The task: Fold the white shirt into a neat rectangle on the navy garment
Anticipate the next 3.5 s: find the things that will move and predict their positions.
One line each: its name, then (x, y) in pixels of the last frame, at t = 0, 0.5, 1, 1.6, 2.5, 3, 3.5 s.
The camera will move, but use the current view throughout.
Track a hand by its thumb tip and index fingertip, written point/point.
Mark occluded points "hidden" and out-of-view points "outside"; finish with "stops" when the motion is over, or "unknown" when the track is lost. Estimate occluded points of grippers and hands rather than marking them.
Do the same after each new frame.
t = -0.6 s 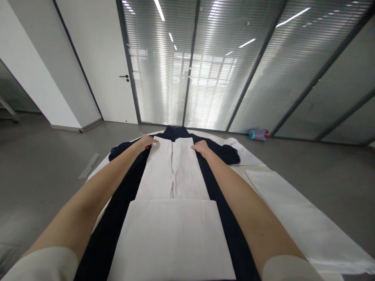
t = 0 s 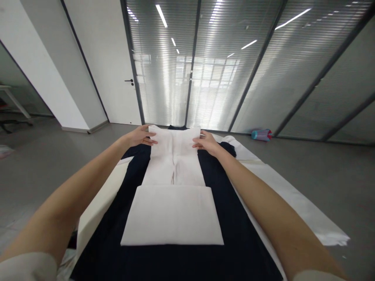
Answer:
white shirt: (173, 186) (173, 198) (173, 197) stops
left hand: (158, 135)/(157, 130) (151, 176)/(152, 173) (156, 180)/(161, 164) (166, 178)/(170, 176) (171, 170)/(173, 160) (166, 170)/(164, 158) (167, 162)/(169, 155)
right hand: (193, 140)/(194, 136) (204, 175)/(198, 170) (195, 180)/(194, 174) (187, 180)/(184, 179) (170, 164)/(175, 157) (181, 167)/(189, 158) (175, 163)/(178, 157)

